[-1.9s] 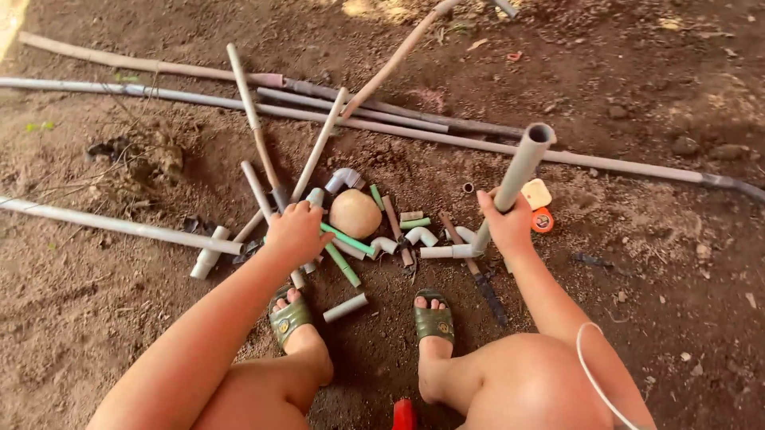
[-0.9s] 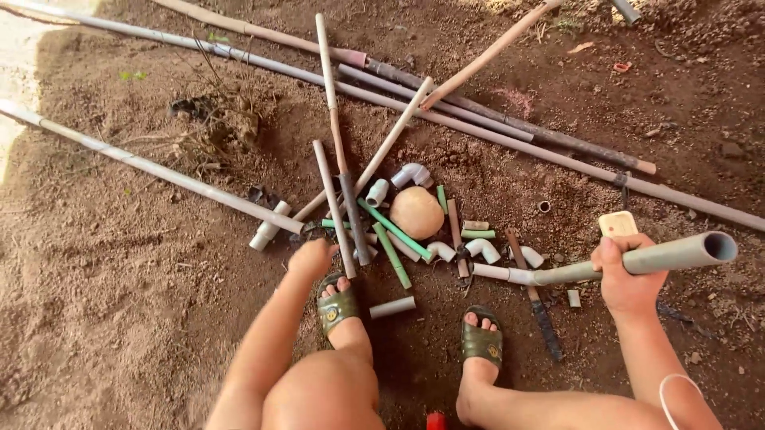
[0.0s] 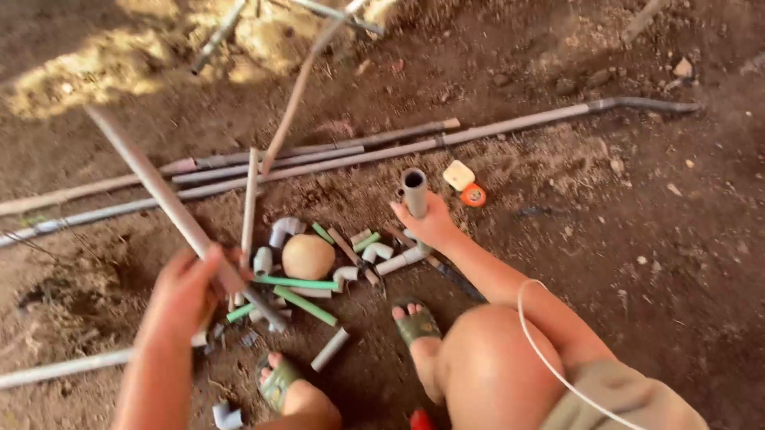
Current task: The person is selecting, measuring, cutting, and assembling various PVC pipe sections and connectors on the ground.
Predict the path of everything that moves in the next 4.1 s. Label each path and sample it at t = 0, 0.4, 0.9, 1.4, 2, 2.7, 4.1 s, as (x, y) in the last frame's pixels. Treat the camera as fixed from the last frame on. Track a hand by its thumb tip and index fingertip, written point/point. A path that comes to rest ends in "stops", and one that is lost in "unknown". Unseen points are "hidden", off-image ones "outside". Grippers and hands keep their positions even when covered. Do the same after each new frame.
L-shaped grey PVC pipe with elbow: (418, 213) (411, 210) (416, 206) (419, 204) (416, 199) (415, 196) (409, 197)
straight grey PVC pipe: (167, 201) (323, 51) (399, 39) (371, 58) (397, 56) (393, 26) (390, 18)
left hand: (219, 254)/(226, 249) (391, 110)/(364, 87) (430, 126)/(408, 107) (417, 123)/(394, 107) (426, 131)/(408, 112) (429, 130)/(403, 112) (422, 135)/(396, 115)
right hand: (398, 211)/(408, 219) (390, 205)/(400, 215) (394, 196)/(403, 206) (397, 192)/(408, 203) (396, 195)/(402, 198) (397, 189)/(402, 196) (391, 192)/(398, 200)

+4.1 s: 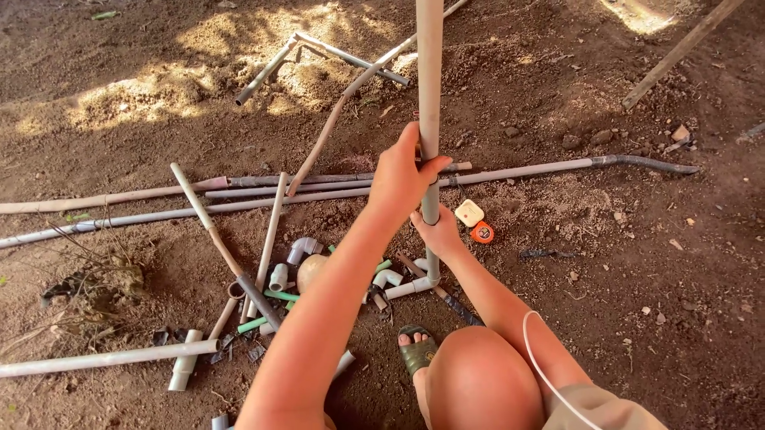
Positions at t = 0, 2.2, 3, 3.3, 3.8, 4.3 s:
L-shaped grey PVC pipe with elbow: (430, 217) hidden (395, 233) (388, 240) (397, 246) (400, 249)
straight grey PVC pipe: (429, 62) (182, 349) (213, 312) stops
jointed white, brown and dark grey pipe: (222, 248) (222, 248) (222, 248) (222, 248) (198, 266) (193, 262)
left hand: (449, 158)/(428, 140) (223, 384)/(221, 389) (158, 401)/(151, 416) (255, 350)/(247, 353) (237, 363)/(241, 381) (218, 372)/(210, 395)

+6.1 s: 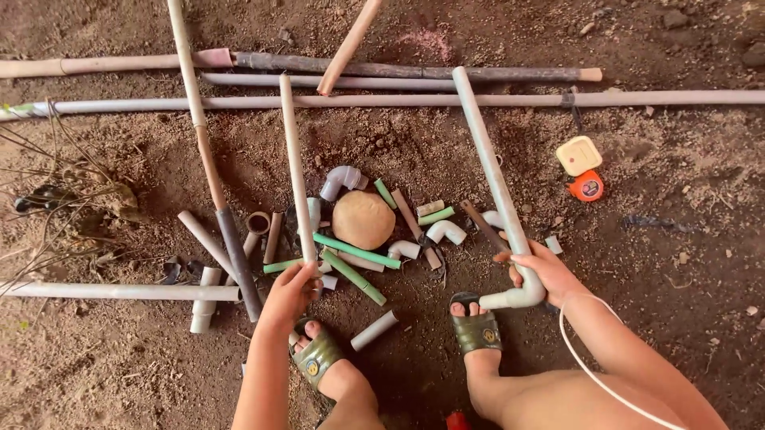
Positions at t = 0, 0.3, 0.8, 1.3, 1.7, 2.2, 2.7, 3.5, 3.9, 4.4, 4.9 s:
L-shaped grey PVC pipe with elbow: (500, 191) (552, 171) hidden outside outside outside outside outside outside outside outside
straight off-white PVC pipe: (298, 173) (326, 200) (183, 108) (298, 204) (260, 200) (259, 224) (210, 203) (198, 213) (140, 258) (140, 228) (156, 218)
left hand: (312, 262)/(316, 265) (362, 264)/(373, 252) (582, 359)/(523, 286) (523, 337)/(474, 273) (514, 324)/(467, 270) (498, 332)/(472, 272) (507, 348)/(489, 287) (508, 339)/(517, 290) (488, 392)/(549, 307) (510, 323)/(529, 287) (503, 315)/(514, 276)
right hand: (513, 256)/(505, 240) (561, 243)/(530, 210) outside outside outside outside outside outside outside outside outside

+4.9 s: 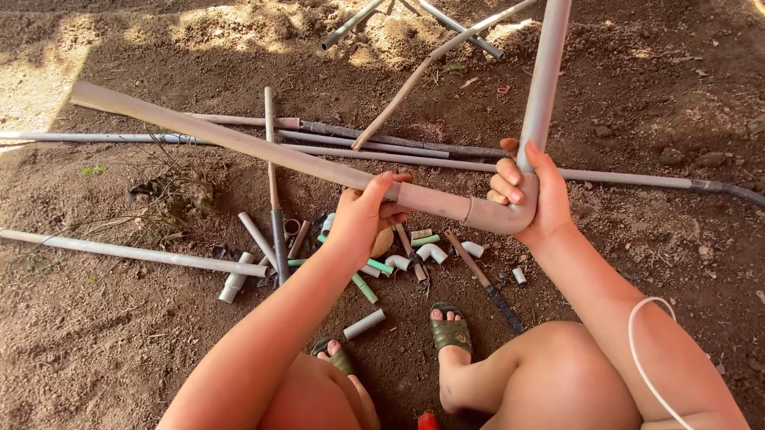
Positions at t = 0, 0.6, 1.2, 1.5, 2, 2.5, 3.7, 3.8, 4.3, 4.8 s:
L-shaped grey PVC pipe with elbow: (540, 102) (530, 108) (531, 108) (532, 114) (543, 116) (507, 154) (493, 232) (496, 229) (477, 198) (457, 197)
straight off-white PVC pipe: (239, 141) (259, 148) (273, 154) (256, 146) (256, 146) (279, 145) (275, 223) (268, 224) (249, 237) (247, 248)
left hand: (387, 175)/(404, 179) (388, 179)/(404, 181) (384, 183)/(401, 188) (383, 179)/(400, 184) (356, 174)/(371, 171) (285, 211)/(281, 224) (252, 256)/(243, 261) (246, 259)/(240, 266) (243, 291)/(240, 291) (240, 309)/(235, 308)
right hand: (533, 145)/(508, 143) (525, 148)/(500, 147) (521, 152)/(501, 149) (527, 149)/(503, 148) (540, 148)/(514, 145) (507, 177)/(507, 183) (506, 261)/(512, 260) (506, 256)/(509, 255) (482, 202)/(491, 196) (468, 200)/(475, 193)

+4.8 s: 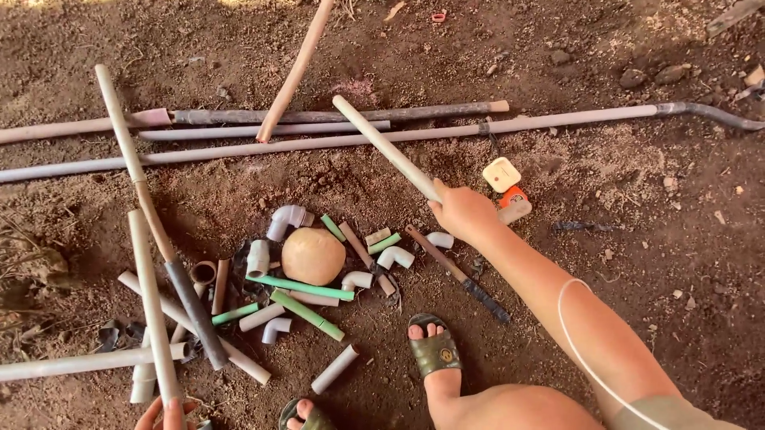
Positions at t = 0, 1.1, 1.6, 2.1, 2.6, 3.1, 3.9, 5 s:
L-shaped grey PVC pipe with elbow: (409, 170) (460, 157) (486, 174) (473, 209) (456, 224) stops
straight off-white PVC pipe: (154, 317) (168, 330) (175, 335) (164, 335) (167, 342) (143, 350) (133, 339) (172, 351)
rusty saw blade with black handle: (459, 275) (459, 275) (459, 275) (459, 275) (445, 288) (442, 293) (438, 303) (479, 321)
short olive-green pipe: (307, 314) (307, 314) (307, 314) (307, 314) (307, 314) (307, 314) (307, 314) (325, 341)
left hand: (177, 402)/(170, 397) (182, 405)/(178, 399) (193, 402)/(193, 396) (205, 426)/(198, 426) (194, 428)/outside outside (137, 427)/(123, 420) (304, 352)/(301, 330)
right hand: (437, 200)/(440, 182) (491, 207)/(497, 181) (508, 233)/(509, 222) (522, 270)/(524, 250) (469, 323)/(470, 311) (472, 327)/(472, 313) (476, 327)/(481, 324) (513, 356)/(518, 340)

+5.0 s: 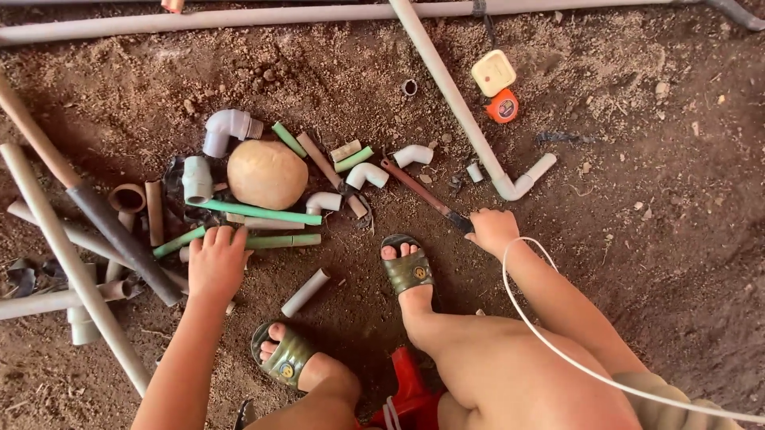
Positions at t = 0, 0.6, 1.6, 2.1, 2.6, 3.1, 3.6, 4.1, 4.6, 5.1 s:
rusty saw blade with black handle: (443, 210) (430, 203) (284, 210) (286, 211) (282, 204) (254, 189) (282, 191) (314, 207) (305, 204) (269, 187)
short olive-green pipe: (273, 241) (268, 231) (268, 193) (275, 193) (273, 190) (270, 192) (271, 184) (270, 186) (277, 187) (276, 184)
left hand: (250, 253)/(242, 231) (259, 268)/(241, 262) (265, 221)/(246, 227) (272, 217)/(255, 231) (262, 234)/(266, 213) (264, 214)/(255, 227) (266, 199)/(255, 222) (268, 202)/(256, 222) (262, 235)/(267, 211) (266, 214)/(256, 216)
right hand: (470, 237)/(476, 220) (466, 233)/(465, 222) (361, 226)/(353, 212) (363, 233)/(363, 227) (353, 218)/(356, 214) (320, 207)/(323, 204) (336, 210)/(337, 206) (373, 228)/(371, 221) (360, 220)/(374, 220) (325, 197)/(341, 222)

